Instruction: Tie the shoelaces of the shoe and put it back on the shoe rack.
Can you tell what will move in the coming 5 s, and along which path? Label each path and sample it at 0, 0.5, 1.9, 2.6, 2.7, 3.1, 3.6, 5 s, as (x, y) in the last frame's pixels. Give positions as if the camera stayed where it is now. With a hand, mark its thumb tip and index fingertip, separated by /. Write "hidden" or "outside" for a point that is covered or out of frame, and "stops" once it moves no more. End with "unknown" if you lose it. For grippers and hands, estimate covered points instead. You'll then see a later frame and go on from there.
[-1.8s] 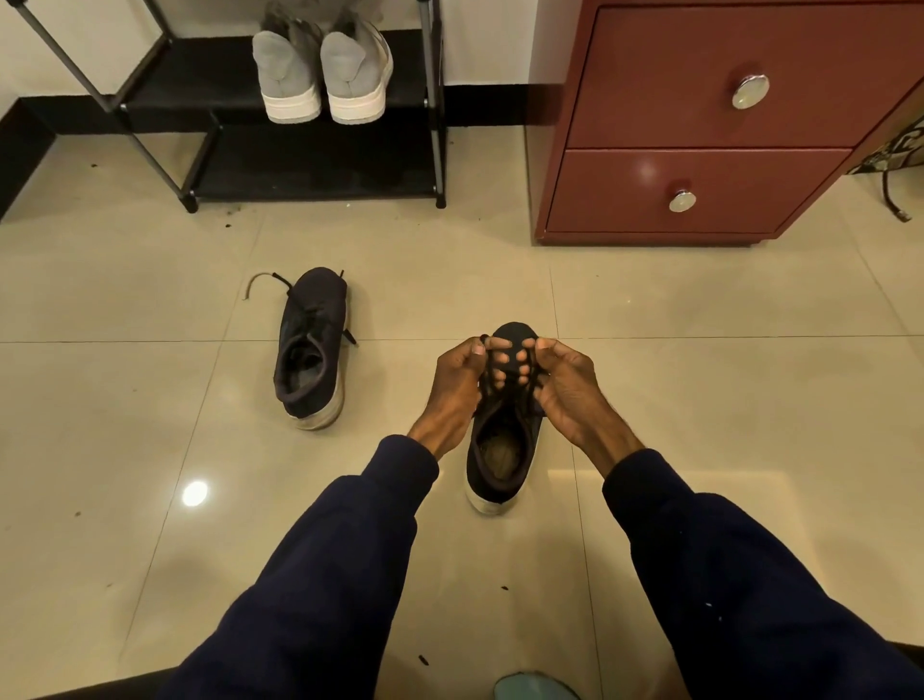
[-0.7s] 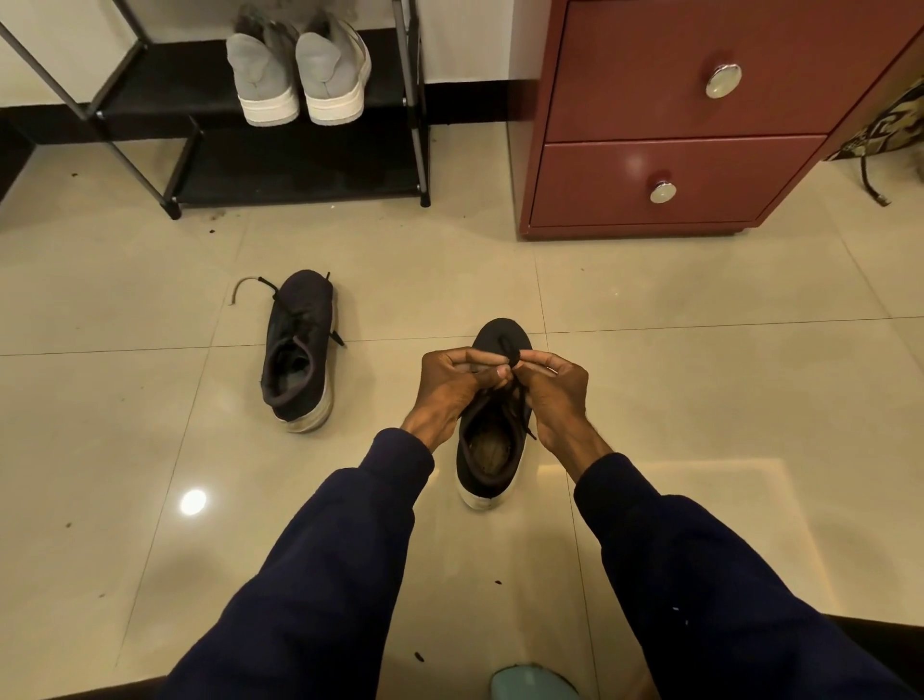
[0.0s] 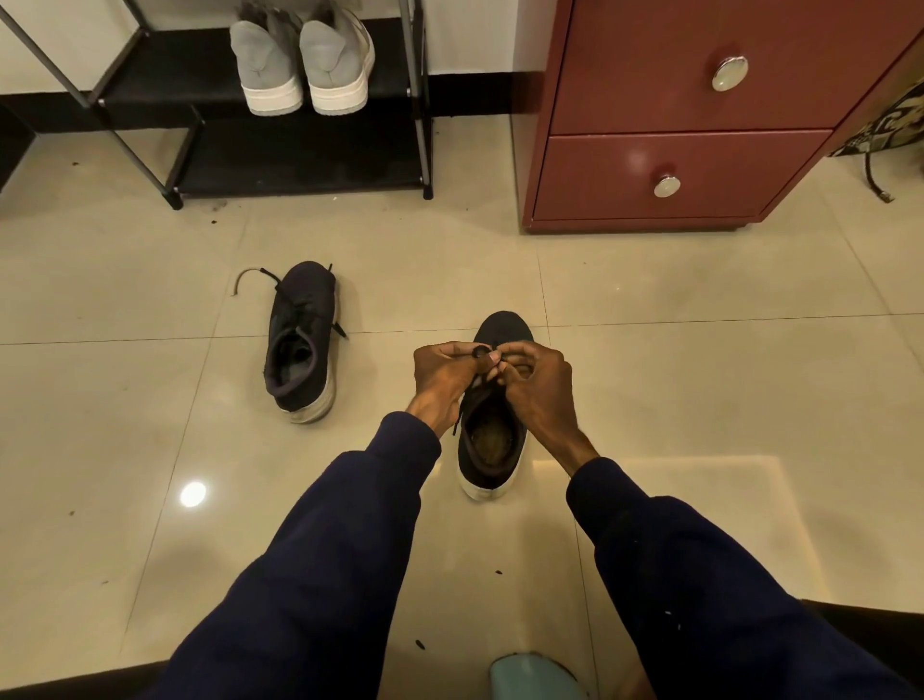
black sneaker with white sole: (492, 404) (495, 405) (487, 388) (461, 336) (461, 336) (471, 325) stops
black sneaker with white sole: (302, 341) (302, 341) (302, 341) (301, 334) (302, 338) (365, 373) (373, 381) (370, 394)
left hand: (498, 360)/(490, 353) (496, 360)/(489, 359) (417, 353)/(418, 359) (299, 350)/(290, 328) (308, 361)/(289, 341) (373, 406)/(361, 374) (355, 366)/(365, 349) (331, 304)/(352, 328)
right hand: (502, 366)/(495, 351) (510, 367)/(501, 360) (490, 407)/(505, 378) (456, 330)/(451, 288) (440, 328)/(428, 301) (405, 361)/(404, 344) (414, 383)/(415, 388) (389, 289)/(391, 309)

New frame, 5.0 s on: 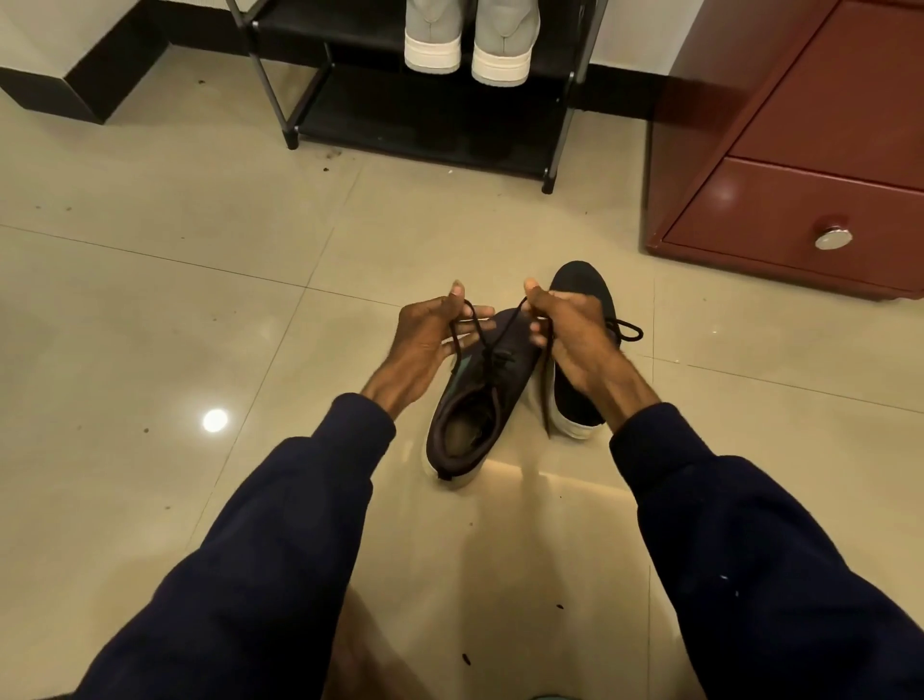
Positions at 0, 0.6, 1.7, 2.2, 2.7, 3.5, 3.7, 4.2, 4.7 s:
black sneaker with white sole: (582, 346) (582, 346) (582, 346) (582, 346) (582, 346) (582, 346) (582, 346) (585, 346) (570, 378)
black sneaker with white sole: (482, 393) (477, 399) (476, 403) (480, 400) (481, 398) (487, 396) (490, 396) (499, 393) (491, 372)
left hand: (463, 288)/(476, 318) (484, 329)/(504, 315) (491, 341)/(500, 337) (495, 344)/(495, 338) (495, 339)/(487, 341) (471, 338)/(467, 341) (455, 342)/(446, 345) (501, 461)/(462, 436) (498, 453)/(485, 439)
right hand: (528, 286)/(524, 308) (512, 326)/(501, 315) (498, 348)/(503, 330) (504, 347)/(499, 325) (499, 353)/(494, 348) (542, 363)/(540, 365) (558, 373)/(555, 374) (571, 425)/(591, 393) (564, 461)/(567, 425)

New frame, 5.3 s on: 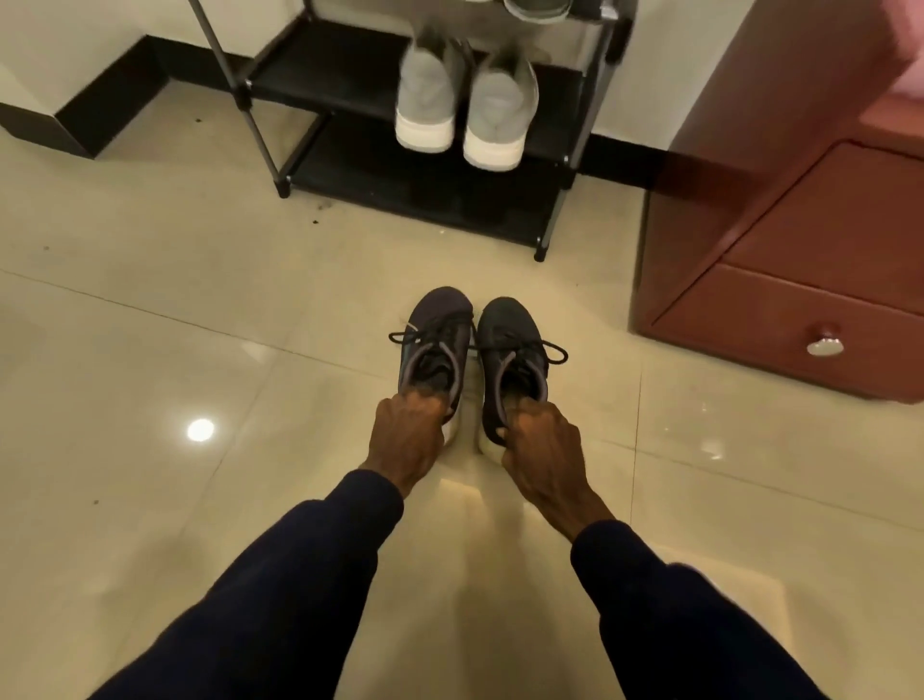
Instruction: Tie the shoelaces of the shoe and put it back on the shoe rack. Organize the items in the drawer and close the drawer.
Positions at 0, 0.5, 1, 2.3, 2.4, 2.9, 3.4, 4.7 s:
black sneaker with white sole: (513, 369) (377, 192) (309, 2) (324, 87) stops
black sneaker with white sole: (435, 361) (226, 193) outside (254, 49) stops
left hand: (435, 426)/(435, 424) (204, 302)/(210, 258) (134, 41)/(152, 6) (248, 16)/outside (255, 16)/(255, 5) outside/(483, 5) outside outside
right hand: (515, 440)/(510, 427) (363, 270)/(361, 256) (265, 18)/(264, 15) (292, 46)/(321, 16) (306, 52)/(333, 24) (567, 69)/(578, 58) outside outside

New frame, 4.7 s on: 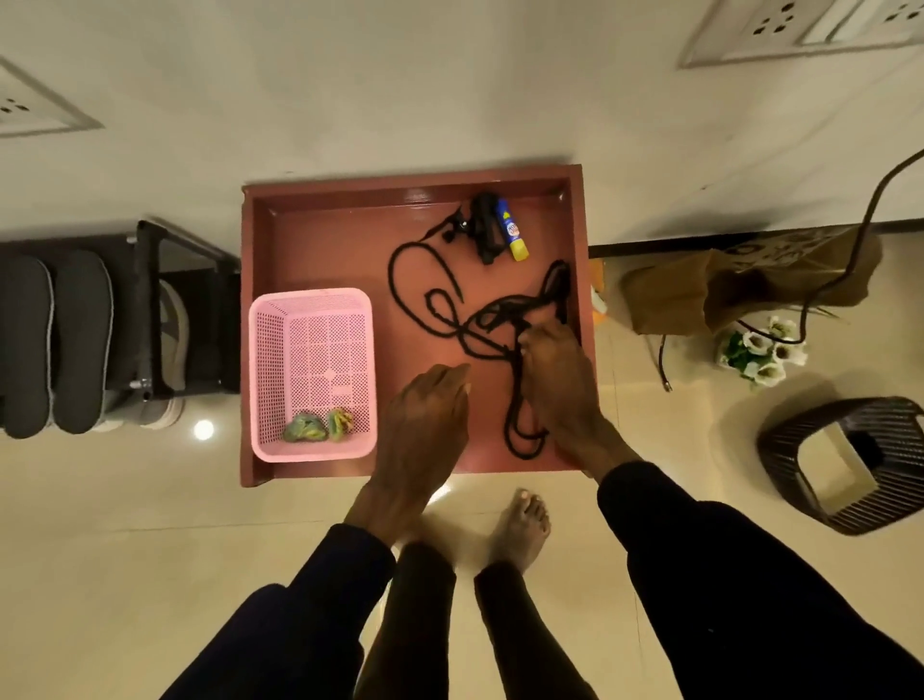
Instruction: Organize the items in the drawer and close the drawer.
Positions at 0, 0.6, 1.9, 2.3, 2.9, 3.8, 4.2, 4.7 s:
black shoelace: (448, 303) (436, 298) (451, 332) (441, 406) hidden hidden hidden hidden
black shoelace: (525, 339) (526, 446) stops
left hand: (453, 391)/(461, 370) (417, 368)/(425, 347) (419, 360)/(448, 349) (379, 329)/(426, 316) unknown
right hand: (537, 356)/(523, 337) (460, 293)/(469, 290) (475, 323)/(470, 278) unknown

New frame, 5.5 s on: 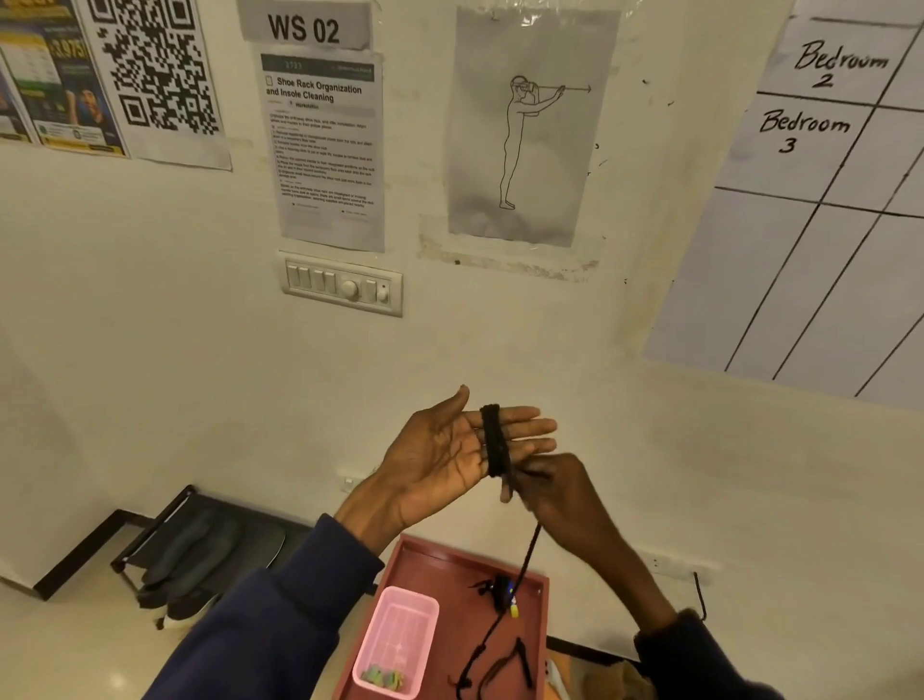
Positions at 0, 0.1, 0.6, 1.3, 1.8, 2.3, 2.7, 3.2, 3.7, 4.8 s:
black shoelace: (495, 440) (490, 427) (507, 470) (495, 443) (499, 445) (494, 435) (503, 456) (511, 461) (508, 424) (478, 563)
left hand: (476, 388)/(535, 419) (472, 379)/(527, 404) (501, 399)/(547, 475) (482, 390)/(523, 435) (471, 381)/(529, 429) (484, 388)/(521, 420) (486, 392)/(532, 440) (494, 392)/(547, 446) (488, 379)/(530, 408) (472, 534)/(490, 545)
right hand: (516, 474)/(501, 494) (499, 490)/(488, 508) (530, 418)/(518, 423) (520, 424)/(510, 431) (513, 478)/(513, 496) (509, 457)/(506, 473) (530, 414)/(519, 417) (532, 458)/(515, 449) (522, 457)/(513, 470) (468, 563)/(480, 550)

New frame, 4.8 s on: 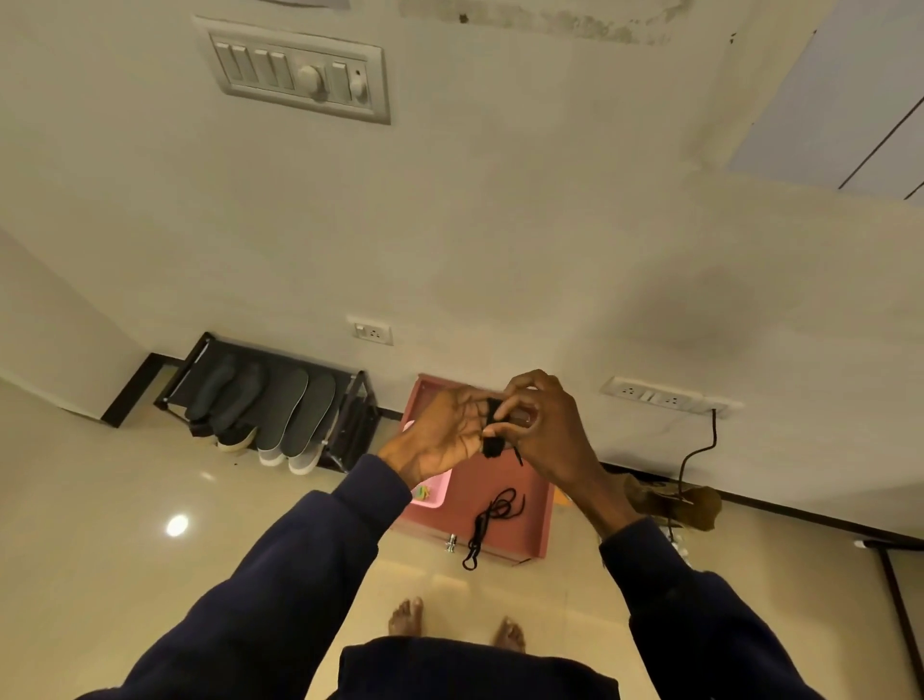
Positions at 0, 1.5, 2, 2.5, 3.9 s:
black shoelace: (494, 430) (461, 456) (506, 468) (511, 496) (501, 528)
left hand: (487, 400)/(508, 411) (473, 421)/(484, 449) (497, 453)/(506, 463) (486, 509)/(485, 510) (461, 517)/(461, 508)
right hand: (483, 432)/(495, 418) (477, 445)/(473, 433) (513, 454)/(510, 443) (523, 494)/(523, 487) (508, 528)/(510, 522)

